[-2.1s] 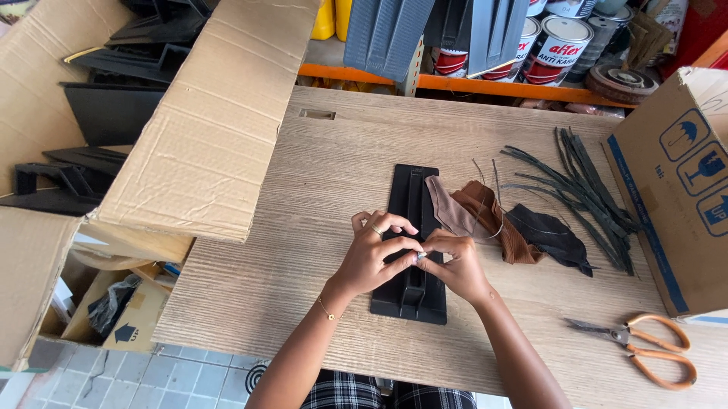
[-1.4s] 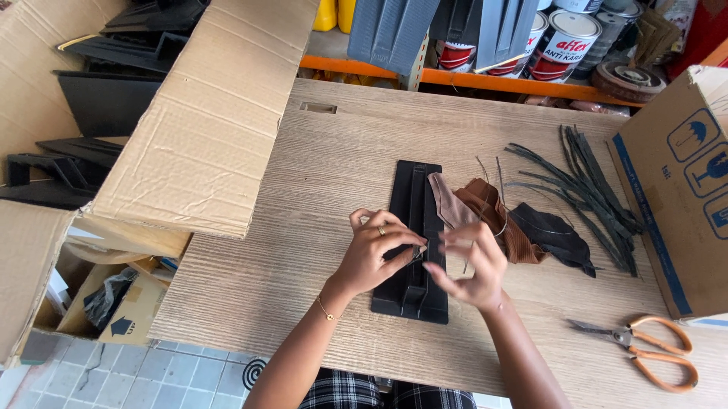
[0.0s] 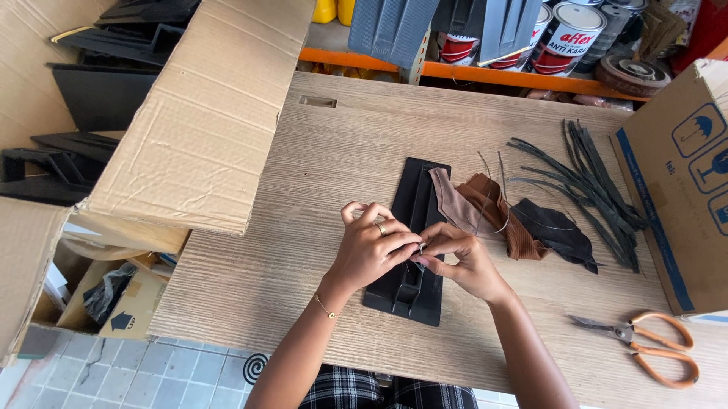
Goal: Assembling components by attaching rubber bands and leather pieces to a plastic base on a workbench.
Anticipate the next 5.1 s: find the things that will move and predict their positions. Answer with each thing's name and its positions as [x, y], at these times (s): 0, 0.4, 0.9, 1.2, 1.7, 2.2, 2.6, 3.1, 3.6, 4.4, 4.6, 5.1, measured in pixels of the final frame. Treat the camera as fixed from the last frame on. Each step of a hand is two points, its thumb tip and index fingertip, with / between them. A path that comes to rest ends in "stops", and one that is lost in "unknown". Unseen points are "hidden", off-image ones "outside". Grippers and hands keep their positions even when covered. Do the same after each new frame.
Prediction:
black plastic trowel: [414, 241] [413, 238] [414, 234] [415, 231] [415, 228] [416, 227] [418, 231] stops
thin wire tie: [420, 248] [419, 242] [417, 231] [423, 233] [422, 240] stops
left hand: [420, 240]/[418, 240] [419, 238]/[417, 236] [416, 226]/[414, 224] [421, 231]/[421, 228] [422, 235]/[424, 236] [423, 246]/[427, 247] [422, 245]/[425, 246] [422, 236]/[420, 235] [420, 242]/[416, 238] [424, 238]/[422, 235] [424, 245]/[421, 239] [421, 243]/[411, 238]
right hand: [419, 261]/[419, 263] [407, 255]/[411, 252] [416, 240]/[413, 240] [408, 248]/[405, 244] [411, 243]/[428, 248] [416, 256]/[417, 237] [423, 246]/[424, 229] [430, 238]/[471, 243] [429, 237]/[467, 243] [429, 239]/[464, 253] [430, 244]/[467, 257] [436, 240]/[456, 238]

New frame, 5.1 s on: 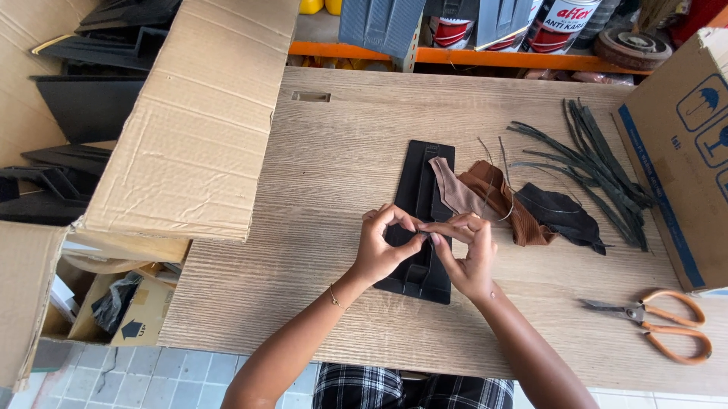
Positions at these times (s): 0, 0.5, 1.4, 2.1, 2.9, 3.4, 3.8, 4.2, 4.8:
thin wire tie: [425, 233] [424, 228] stops
left hand: [421, 236]/[411, 232] [417, 232]/[402, 229] [418, 230]/[402, 232] [414, 230]/[386, 225] [416, 226]/[391, 213] [414, 225]/[386, 222] [414, 230]/[384, 216] [417, 230]/[383, 209] [421, 231]/[389, 208]
right hand: [436, 233]/[456, 229] [424, 234]/[449, 228] [422, 228]/[449, 248] [427, 227]/[460, 243] [426, 225]/[455, 245] [421, 221]/[436, 237] [421, 226]/[463, 230] [427, 232]/[457, 223] [423, 224]/[439, 242]

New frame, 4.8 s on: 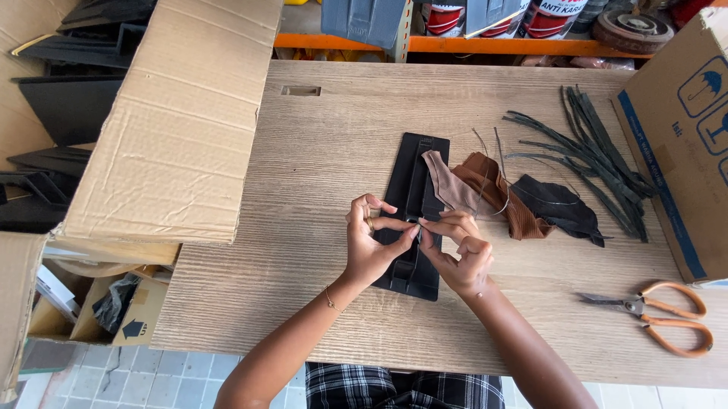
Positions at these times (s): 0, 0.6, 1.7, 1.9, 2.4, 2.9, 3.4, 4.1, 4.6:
black plastic trowel: [416, 216] [416, 218] [413, 219] [413, 221] [409, 224] [412, 210] [414, 201] stops
thin wire tie: [416, 224] [422, 224] [420, 228] [423, 228] [419, 227] [411, 272] [424, 271] [408, 275] [409, 270]
left hand: [417, 230]/[384, 208] [424, 237]/[423, 217] [422, 234]/[412, 227] [423, 233]/[408, 226] [429, 243]/[413, 225] [412, 266]/[415, 214] [410, 264]/[419, 202] [425, 252]/[419, 201] [428, 247]/[424, 197]
right hand: [419, 224]/[436, 242] [423, 222]/[450, 246] [415, 235]/[420, 226] [422, 233]/[425, 230] [425, 225]/[424, 228] [415, 267]/[414, 271] [431, 272]/[426, 272] [404, 301]/[411, 305] [401, 306]/[402, 297]

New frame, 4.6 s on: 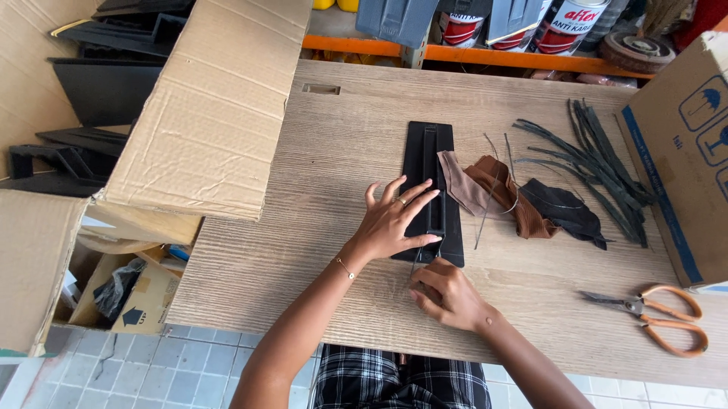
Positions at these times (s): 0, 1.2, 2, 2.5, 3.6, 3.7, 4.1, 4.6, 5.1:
black plastic trowel: [430, 193] [385, 222] [399, 184] [440, 132] outside outside outside [473, 5] [473, 5]
thin wire tie: [419, 260] [385, 273] [484, 94] outside outside outside outside hidden hidden
left hand: [437, 240]/[436, 192] [390, 283]/[377, 287] [457, 97]/[451, 79] outside outside outside outside outside outside
right hand: [410, 294]/[410, 287] [391, 287]/[368, 275] [548, 65]/[517, 66] outside outside outside outside unknown

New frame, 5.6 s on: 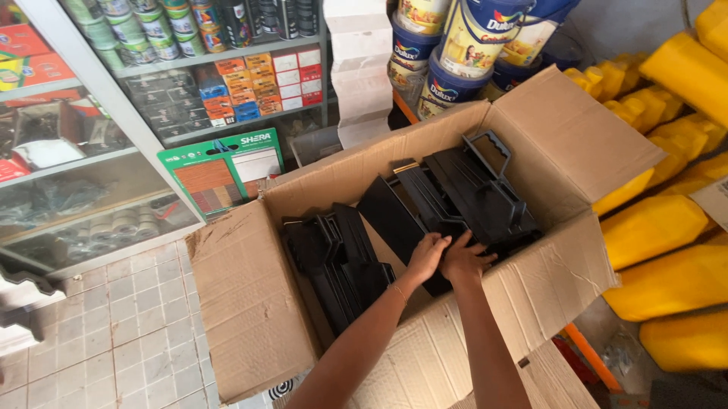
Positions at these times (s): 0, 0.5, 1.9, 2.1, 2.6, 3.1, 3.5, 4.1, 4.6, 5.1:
black plastic trowel with yellow rubber bands: [430, 204] [419, 215] outside outside outside outside outside outside outside outside
left hand: [450, 239]/[441, 239] [451, 234]/[440, 243] outside outside outside outside outside outside outside outside
right hand: [441, 256]/[468, 230] [446, 246]/[446, 243] outside outside outside outside outside outside outside outside

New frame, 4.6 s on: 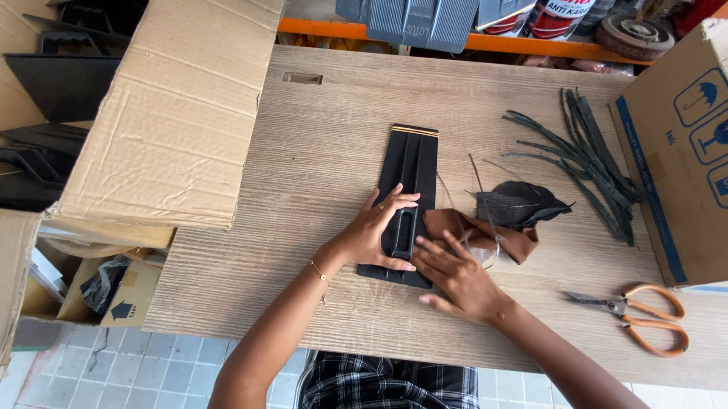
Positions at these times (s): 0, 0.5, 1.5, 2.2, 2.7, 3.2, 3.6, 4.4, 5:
bundle of pink, brown and black fabric scraps: [498, 227] [502, 223] [496, 231] [502, 228] [517, 224] [524, 221] [511, 182] stops
right hand: [417, 299]/[409, 257] [412, 309]/[409, 252] [431, 320]/[411, 267] [427, 296]/[413, 254] [413, 289]/[420, 235] [433, 240]/[427, 202] [428, 161]/[427, 137] [424, 181]/[424, 156] [427, 172]/[424, 153]

